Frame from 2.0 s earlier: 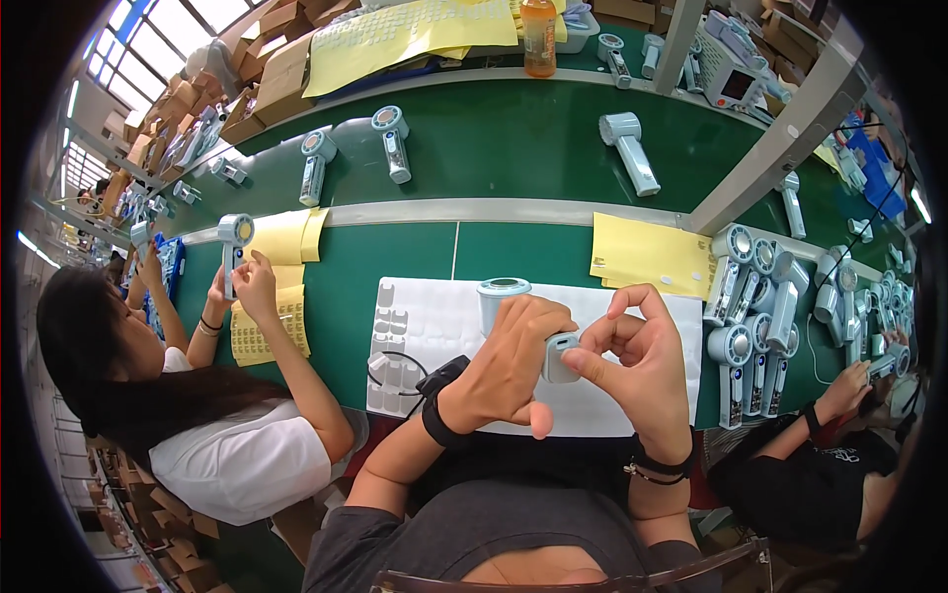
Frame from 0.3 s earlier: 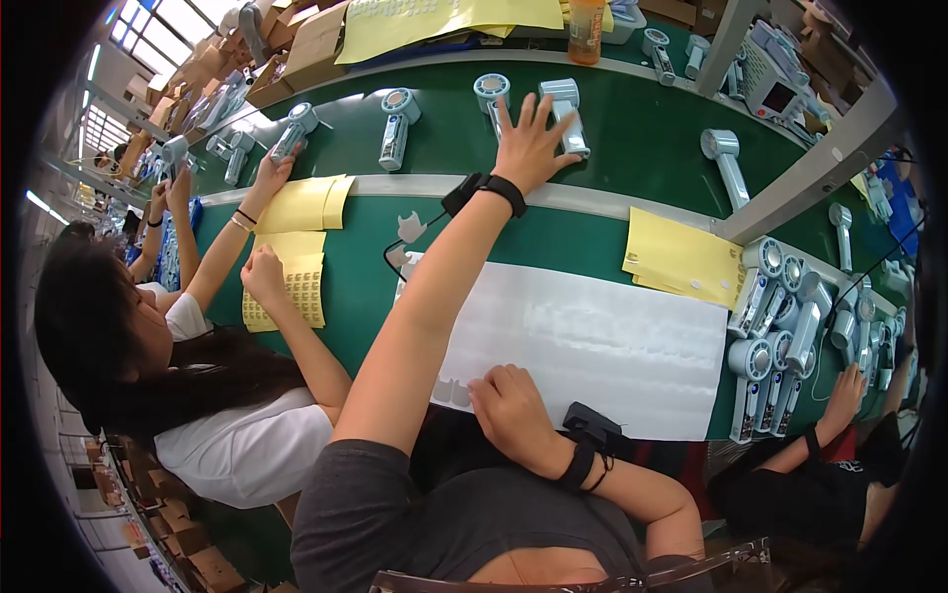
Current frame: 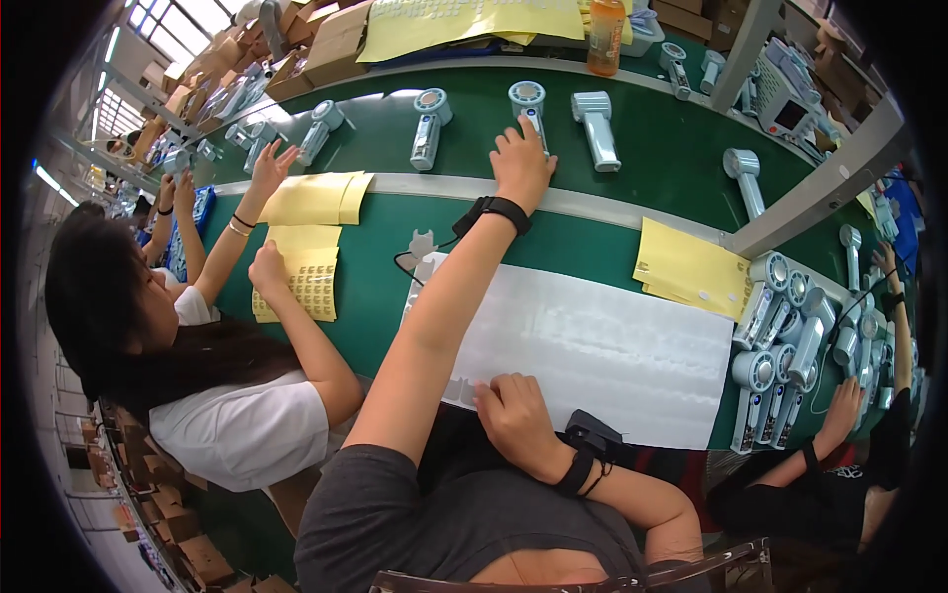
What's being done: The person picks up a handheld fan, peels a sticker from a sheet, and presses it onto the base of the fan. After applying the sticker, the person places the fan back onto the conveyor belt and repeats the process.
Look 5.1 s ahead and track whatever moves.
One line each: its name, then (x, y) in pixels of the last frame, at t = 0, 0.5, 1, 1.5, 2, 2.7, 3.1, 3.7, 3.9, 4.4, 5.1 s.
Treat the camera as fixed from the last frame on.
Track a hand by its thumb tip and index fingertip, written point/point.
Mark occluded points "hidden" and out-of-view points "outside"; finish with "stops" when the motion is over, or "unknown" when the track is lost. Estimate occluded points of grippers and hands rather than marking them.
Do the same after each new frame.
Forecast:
light blue handheld fan: (529, 116) (539, 148) (629, 283) (625, 292) (625, 291) (624, 292) (623, 292) (613, 277) (615, 238) (547, 131) (714, 174)
light blue handheld fan: (428, 127) (428, 127) (428, 127) (428, 127) (428, 127) (428, 127) (428, 127) (428, 127) (428, 127) (428, 127) (616, 110)
left hand: (552, 158)/(527, 120) (562, 138)/(543, 121) (631, 328)/(640, 287) (635, 340)/(647, 297) stops
right hand: (483, 398)/(484, 396) (513, 373)/(520, 367) (647, 320)/(687, 291) (642, 327)/(689, 304) (643, 324)/(689, 309) (644, 326)/(690, 310) (644, 327)/(689, 309) (645, 337)/(679, 327) (648, 302)/(670, 289) (569, 337)/(580, 318) (465, 396)/(460, 378)

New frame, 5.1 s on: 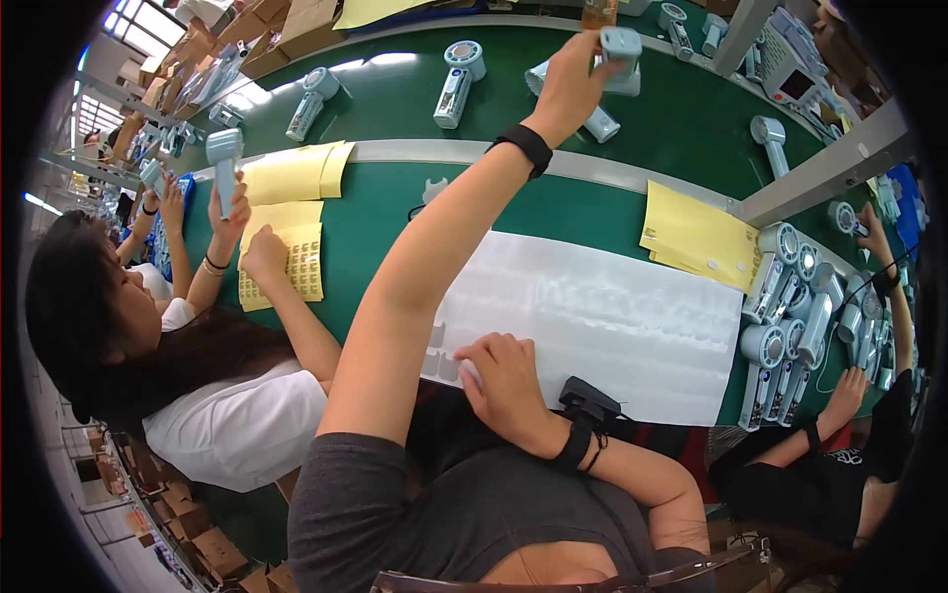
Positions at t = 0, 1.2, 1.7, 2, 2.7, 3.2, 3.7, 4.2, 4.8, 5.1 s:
light blue handheld fan: (619, 62) (668, 257) (678, 261) (676, 259) (667, 258) (550, 100) (636, 99) stops
light blue handheld fan: (458, 83) (458, 83) (458, 83) (458, 83) (458, 83) (458, 83) (458, 83) (639, 100) (587, 117) (619, 222)
left hand: (631, 77)/(619, 52) (628, 294)/(669, 264) (629, 297)/(672, 270) (630, 297)/(674, 270) (641, 325)/(671, 277) (585, 152)/(579, 143) (600, 111)/(637, 106) (632, 103)/(648, 95) (550, 40)/(605, 76) (602, 169)/(631, 219)
right hand: (462, 376)/(456, 359) (676, 307)/(707, 269) (672, 303)/(709, 265) (672, 304)/(711, 266) (669, 305)/(706, 280) (611, 299)/(621, 282) (515, 329)/(515, 309) (454, 340)/(448, 322) (458, 354)/(460, 341) (633, 304)/(647, 287)

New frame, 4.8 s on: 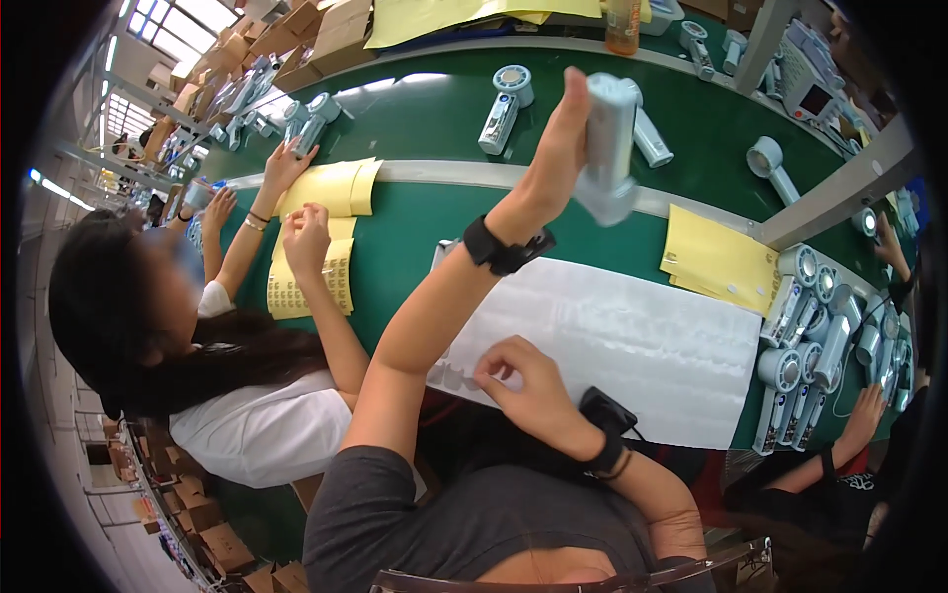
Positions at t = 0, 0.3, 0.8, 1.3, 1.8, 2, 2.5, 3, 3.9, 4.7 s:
light blue handheld fan: (609, 148) (697, 256) (705, 269) (696, 268) (689, 266) (689, 267) (694, 260) (601, 128) (770, 166) (770, 166)
light blue handheld fan: (505, 108) (505, 108) (505, 108) (505, 108) (505, 108) (505, 108) (505, 108) (505, 108) (505, 108) (685, 157)
small gray sticker: hidden (645, 337) (661, 295) (662, 299) (662, 300) (662, 301) (663, 293) hidden hidden hidden
left hand: (572, 75)/(625, 108) (621, 200)/(649, 248) (653, 245)/(657, 276) (654, 247)/(661, 277) (656, 248)/(663, 278) (657, 248)/(663, 278) (671, 283)/(660, 278) (605, 182)/(606, 161) (650, 162)/(690, 171) (648, 109)/(669, 122)
right hand: (482, 372)/(484, 360) (648, 329)/(662, 313) (675, 287)/(713, 267) (672, 292)/(714, 272) unknown

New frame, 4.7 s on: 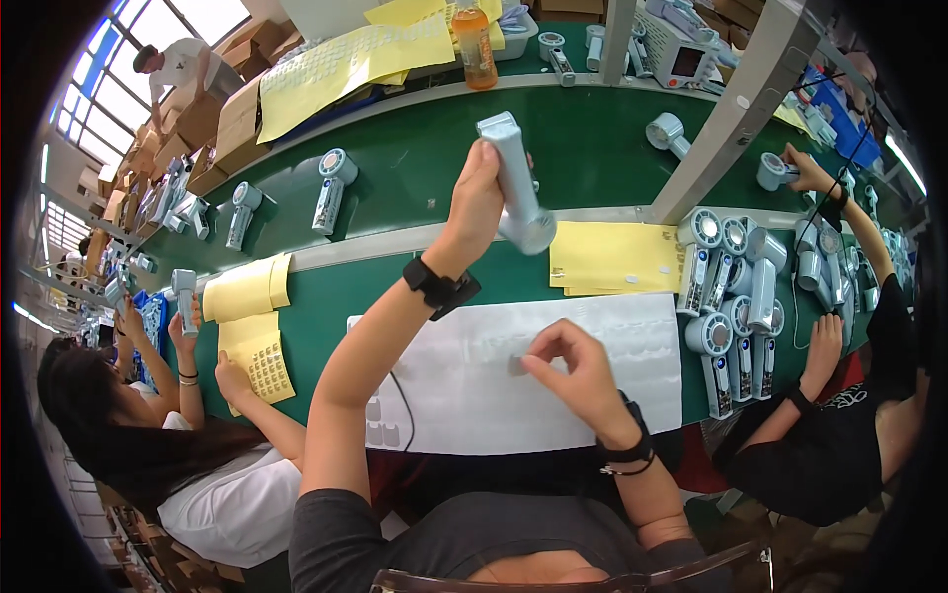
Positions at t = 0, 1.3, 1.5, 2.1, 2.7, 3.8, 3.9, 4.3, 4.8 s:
light blue handheld fan: (515, 182) (557, 283) (559, 283) (558, 284) (561, 292) (488, 162) stops
light blue handheld fan: (332, 190) (332, 190) (332, 190) (332, 190) (332, 190) (424, 171) (393, 178) (348, 218) (433, 254)
small gray sticker: (518, 363) (575, 320) (574, 322) (574, 325) (567, 331) hidden hidden hidden hidden
left hand: (492, 142)/(519, 145) (553, 291)/(575, 305) (557, 292)/(576, 309) (560, 294)/(578, 310) (579, 355)/(580, 324) (435, 178)/(414, 143) (422, 169)/(392, 137) (395, 182)/(360, 162) (464, 259)/(453, 212)
right hand: (525, 361)/(534, 358) (588, 321)/(616, 278) (584, 325)/(617, 279) (582, 325)/(618, 285) (582, 321)/(598, 287) (421, 428)/(408, 418) (418, 436)/(403, 426) (409, 438)/(397, 427) (475, 391)/(479, 381)

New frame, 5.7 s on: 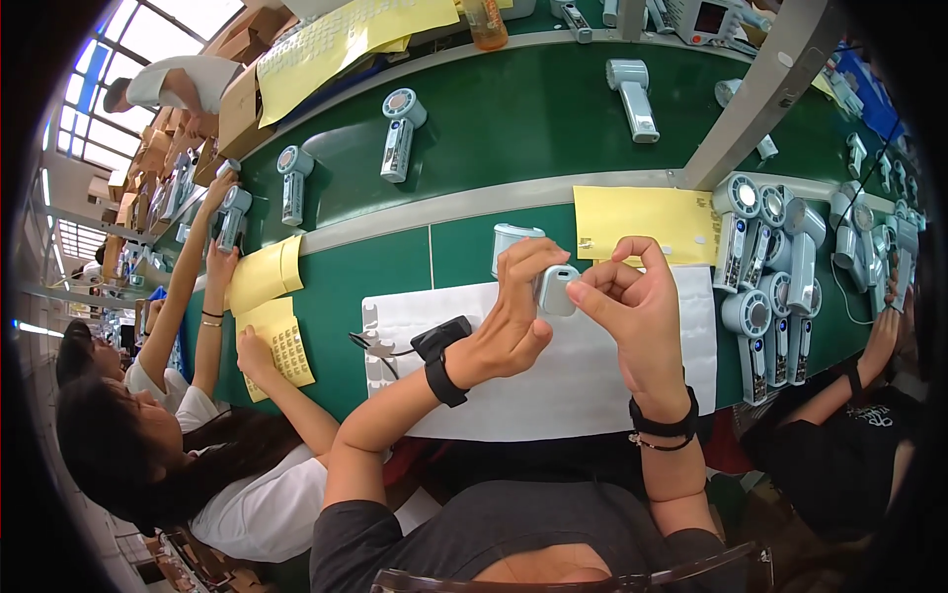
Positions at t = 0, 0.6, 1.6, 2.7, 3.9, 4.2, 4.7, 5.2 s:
light blue handheld fan: (536, 270) (536, 270) (537, 270) (455, 135) (684, 105) stops
light blue handheld fan: (398, 133) (398, 133) (398, 133) (398, 133) (247, 305) (265, 312) (379, 322) (456, 344)
small gray sticker: hidden hidden hidden hidden hidden hidden (508, 332) (489, 361)
left hand: (547, 325)/(558, 251) (552, 323)/(556, 254) (552, 315)/(553, 256) (499, 171)/(500, 152) (211, 281)/(186, 269) (240, 294)/(211, 265) (346, 385)/(381, 272) (460, 390)/(482, 318)
right hand: (574, 288)/(611, 257) (572, 290)/(611, 257) (564, 288)/(608, 261) (585, 271)/(584, 274) (413, 371)/(399, 356) (402, 368)/(395, 358) (508, 327)/(513, 308) (499, 357)/(532, 303)

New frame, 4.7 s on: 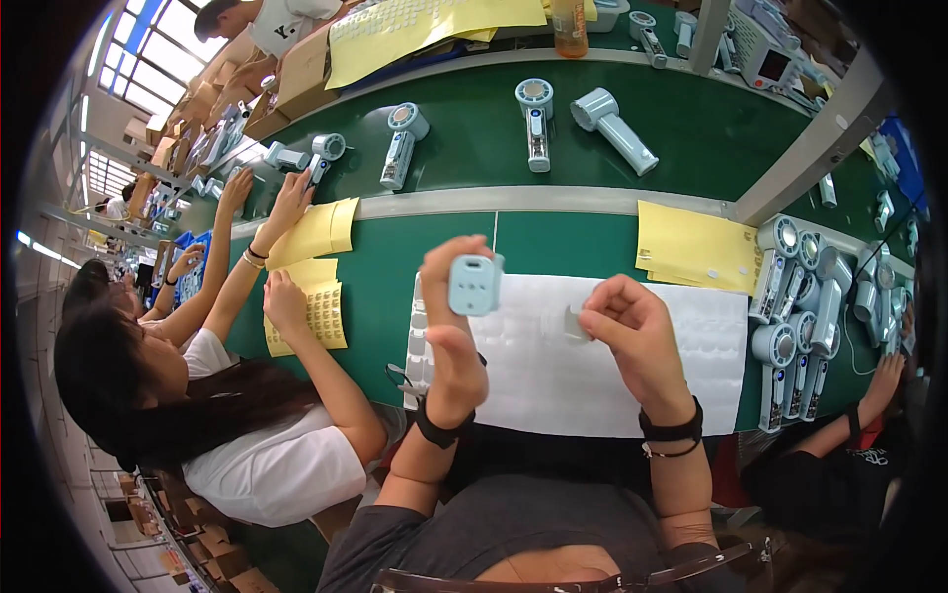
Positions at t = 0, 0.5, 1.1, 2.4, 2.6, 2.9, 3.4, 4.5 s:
light blue handheld fan: (476, 285) (543, 320) (545, 321) (664, 198) (615, 111) (655, 125) stops
light blue handheld fan: (535, 123) (535, 123) (535, 123) (535, 123) (535, 123) (535, 123) (542, 147) (368, 411)
small gray sticker: (575, 323) (559, 345) (562, 345) hidden hidden hidden hidden hidden
left hand: (431, 342)/(470, 241) (531, 368)/(554, 305) (543, 364)/(557, 308) (645, 249)/(645, 244) (630, 161)/(632, 154) (649, 165)/(663, 152) (505, 183)/(459, 94) (317, 443)/(328, 387)
right hand: (576, 318)/(582, 301) (570, 343)/(606, 298) (572, 344)/(609, 303) (633, 294)/(635, 286) (638, 285)/(647, 273) (646, 297)/(653, 284) (582, 338)/(583, 326) (443, 357)/(446, 350)

